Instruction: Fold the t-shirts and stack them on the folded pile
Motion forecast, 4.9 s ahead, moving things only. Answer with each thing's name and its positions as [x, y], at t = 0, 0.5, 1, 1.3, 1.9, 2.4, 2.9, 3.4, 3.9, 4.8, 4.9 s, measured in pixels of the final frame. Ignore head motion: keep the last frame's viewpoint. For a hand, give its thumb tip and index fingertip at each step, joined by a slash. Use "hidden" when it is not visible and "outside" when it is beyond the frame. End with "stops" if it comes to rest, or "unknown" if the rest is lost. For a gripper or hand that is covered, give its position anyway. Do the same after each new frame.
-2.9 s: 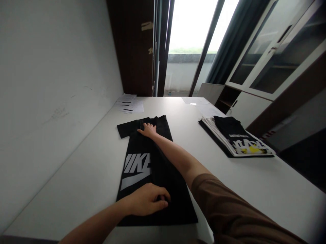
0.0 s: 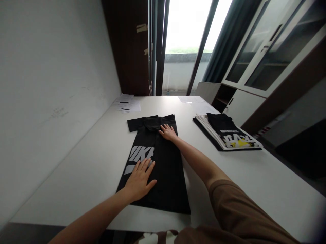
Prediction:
black Nike t-shirt: [157, 159] [157, 160] [152, 156] [150, 155] [149, 156] [148, 157] [148, 158] [148, 156] stops
left hand: [156, 180]/[156, 163] [155, 182]/[157, 165] [143, 176]/[148, 160] [155, 176]/[161, 164] [172, 203]/[182, 183] [157, 171]/[162, 156] [154, 162]/[155, 149] [149, 160]/[151, 148] [157, 175]/[162, 159] [176, 190]/[185, 175] [177, 186]/[185, 170]
right hand: [160, 130]/[162, 125] [166, 123]/[169, 119] [168, 121]/[170, 117] [159, 135]/[156, 131] [157, 138]/[154, 131] [155, 145]/[150, 138] [157, 144]/[153, 137] [154, 144]/[149, 138] unknown

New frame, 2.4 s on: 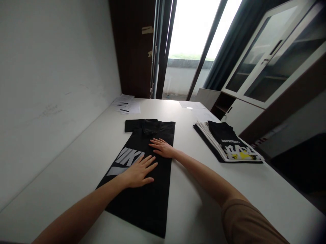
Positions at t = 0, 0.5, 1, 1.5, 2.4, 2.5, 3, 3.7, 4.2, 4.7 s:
left hand: [155, 182]/[161, 166] [152, 171]/[153, 157] [146, 169]/[149, 155] [154, 187]/[160, 169] [175, 207]/[185, 189] [177, 202]/[185, 184] [173, 181]/[177, 165] [173, 214]/[184, 200] [168, 211]/[178, 191] [168, 198]/[175, 183]

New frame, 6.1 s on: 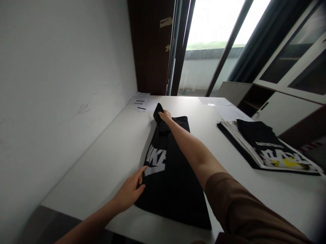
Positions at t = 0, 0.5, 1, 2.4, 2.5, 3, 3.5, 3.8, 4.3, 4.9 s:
black Nike t-shirt: [169, 163] [180, 165] [181, 163] [182, 162] stops
left hand: [143, 186]/[148, 167] [179, 204]/[194, 190] [183, 197]/[194, 194] [190, 200]/[196, 183] [190, 200]/[195, 183] [190, 200]/[195, 183] [190, 204]/[197, 187] [191, 205]/[197, 186] [192, 206]/[199, 187] [195, 211]/[201, 191]
right hand: [160, 114]/[160, 114] [186, 123]/[185, 123] [184, 123]/[181, 118] [188, 126]/[185, 124] [184, 125]/[183, 123] [178, 127]/[181, 123] [180, 127]/[181, 125] [179, 128]/[182, 124] [171, 144]/[167, 139] [166, 138]/[166, 131]

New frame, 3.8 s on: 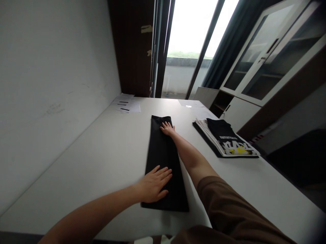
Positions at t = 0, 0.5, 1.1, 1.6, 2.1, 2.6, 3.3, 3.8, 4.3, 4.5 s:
left hand: [168, 193]/[174, 175] [169, 194]/[175, 176] [172, 197]/[177, 179] [150, 160]/[157, 157] [148, 152]/[152, 148] [155, 145]/[156, 137] [155, 125]/[153, 121] [154, 128]/[152, 123] [155, 164]/[160, 152] [150, 162]/[155, 152]
right hand: [160, 127]/[163, 123] [152, 141]/[148, 137] [148, 136]/[148, 129] [151, 139]/[148, 134] [156, 177]/[147, 167] [164, 201]/[151, 186] [183, 178]/[175, 164] [180, 167]/[173, 155] [172, 152]/[167, 145] [182, 157]/[175, 150]

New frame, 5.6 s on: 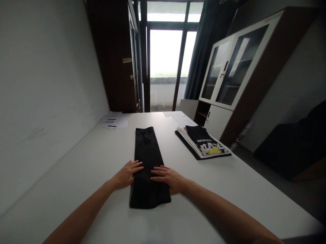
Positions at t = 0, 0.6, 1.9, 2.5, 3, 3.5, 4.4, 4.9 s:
black Nike t-shirt: [148, 163] [148, 157] [149, 157] [150, 165] [153, 163] [152, 163] [149, 165] [152, 181]
left hand: [135, 176]/[145, 167] [139, 178]/[145, 175] [141, 166]/[143, 166] [140, 168]/[144, 166] [137, 167]/[144, 170] [138, 163]/[142, 159] [134, 160]/[141, 160] [134, 161]/[142, 163]
right hand: [163, 192]/[151, 179] [161, 169]/[167, 178] [161, 166]/[155, 169] [162, 167]/[155, 177] [167, 158]/[157, 166] [165, 160]/[158, 165] [153, 189]/[154, 192] unknown

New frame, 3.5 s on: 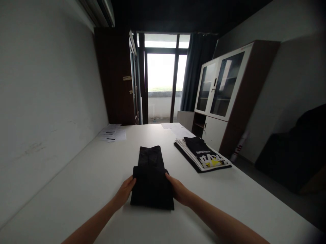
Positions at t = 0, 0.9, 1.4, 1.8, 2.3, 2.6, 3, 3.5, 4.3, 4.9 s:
black Nike t-shirt: [151, 178] [148, 180] [152, 199] [155, 202] [154, 196] [155, 195] [153, 194] [151, 192] [151, 194] [149, 194]
left hand: [137, 178]/[141, 175] [133, 175]/[140, 176] [133, 177]/[142, 178] [135, 176]/[143, 179] [144, 186]/[140, 171] [143, 185]/[145, 177] [142, 167]/[146, 169] [142, 167]/[147, 172] [144, 175]/[144, 175] [142, 176]/[140, 165]
right hand: [165, 174]/[158, 181] [154, 208]/[155, 212] unknown

